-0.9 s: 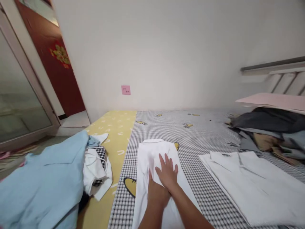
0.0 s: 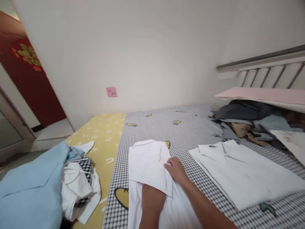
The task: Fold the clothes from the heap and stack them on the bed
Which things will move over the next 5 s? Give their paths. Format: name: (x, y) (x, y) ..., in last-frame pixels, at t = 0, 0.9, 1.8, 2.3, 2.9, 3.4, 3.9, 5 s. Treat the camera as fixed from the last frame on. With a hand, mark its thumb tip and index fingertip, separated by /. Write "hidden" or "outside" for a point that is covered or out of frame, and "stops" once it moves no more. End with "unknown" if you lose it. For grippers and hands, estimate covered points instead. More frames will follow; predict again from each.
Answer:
white collared shirt: (155, 181) (152, 183) (158, 197) outside outside outside outside (161, 208)
left hand: (163, 182)/(165, 173) (163, 190)/(161, 180) (145, 182)/(141, 170) outside unknown
right hand: (166, 163)/(167, 165) (151, 179)/(146, 175) (171, 219)/(162, 200) outside outside unknown

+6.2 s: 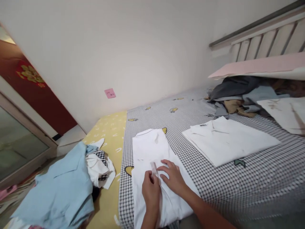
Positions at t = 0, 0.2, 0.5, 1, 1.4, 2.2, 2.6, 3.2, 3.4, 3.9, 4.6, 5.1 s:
white collared shirt: (157, 172) (156, 171) (158, 172) (160, 174) (161, 176) (160, 176) (158, 172) (165, 210) (159, 186) (159, 173) (156, 173) (154, 175)
left hand: (153, 174)/(155, 175) (157, 172)/(160, 171) (157, 181)/(157, 169) (145, 176)/(144, 168) (114, 220)/(124, 203) (136, 212)/(144, 194) (139, 194)/(143, 181) outside (125, 176)/(137, 183) (137, 165)/(136, 163) (136, 165)/(136, 164) (134, 192)/(131, 185)
right hand: (163, 175)/(157, 170) (163, 174)/(157, 170) (166, 168)/(161, 160) (167, 167)/(162, 156) (216, 198)/(198, 185) (190, 190)/(182, 176) (182, 184)/(178, 182) outside (176, 176)/(170, 169) (168, 154)/(170, 144) (152, 166)/(148, 158) unknown

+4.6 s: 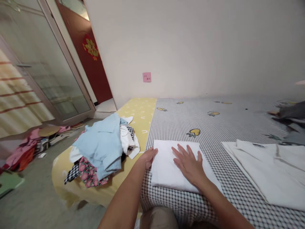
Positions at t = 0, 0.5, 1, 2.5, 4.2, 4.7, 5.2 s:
white collared shirt: (179, 165) (180, 166) (178, 164) (177, 164) (174, 132) (192, 168) (200, 174)
left hand: (161, 149)/(160, 148) (157, 171)/(153, 164) (148, 165)/(148, 153) (168, 153)/(166, 145) unknown

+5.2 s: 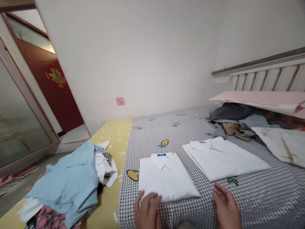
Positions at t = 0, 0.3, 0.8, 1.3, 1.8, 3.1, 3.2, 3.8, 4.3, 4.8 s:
left hand: (154, 208)/(163, 196) (160, 168)/(161, 157) (156, 179)/(151, 170) (149, 171)/(146, 163) (151, 169)/(147, 163) (161, 183)/(158, 174) (161, 183)/(158, 174) (162, 182)/(159, 174) (153, 190)/(153, 181) (139, 210)/(139, 206)
right hand: (212, 187)/(214, 184) (178, 169)/(179, 159) (172, 170)/(170, 161) (167, 170)/(166, 161) (166, 168)/(166, 160) (171, 178)/(168, 167) (170, 180)/(168, 170) (172, 183)/(171, 173) (177, 191)/(173, 180) (211, 223)/(206, 211)

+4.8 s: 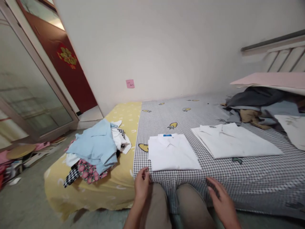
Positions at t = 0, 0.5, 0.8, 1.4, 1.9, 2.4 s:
left hand: (149, 171)/(148, 169) (158, 169)/(154, 169) (160, 167)/(155, 167) (159, 165)/(156, 171) (159, 164)/(156, 170) (156, 161)/(155, 171)
right hand: (208, 186)/(205, 178) (194, 188)/(190, 187) (192, 190)/(187, 189) (191, 191)/(185, 191) (200, 176)/(195, 177) (202, 162)/(197, 171)

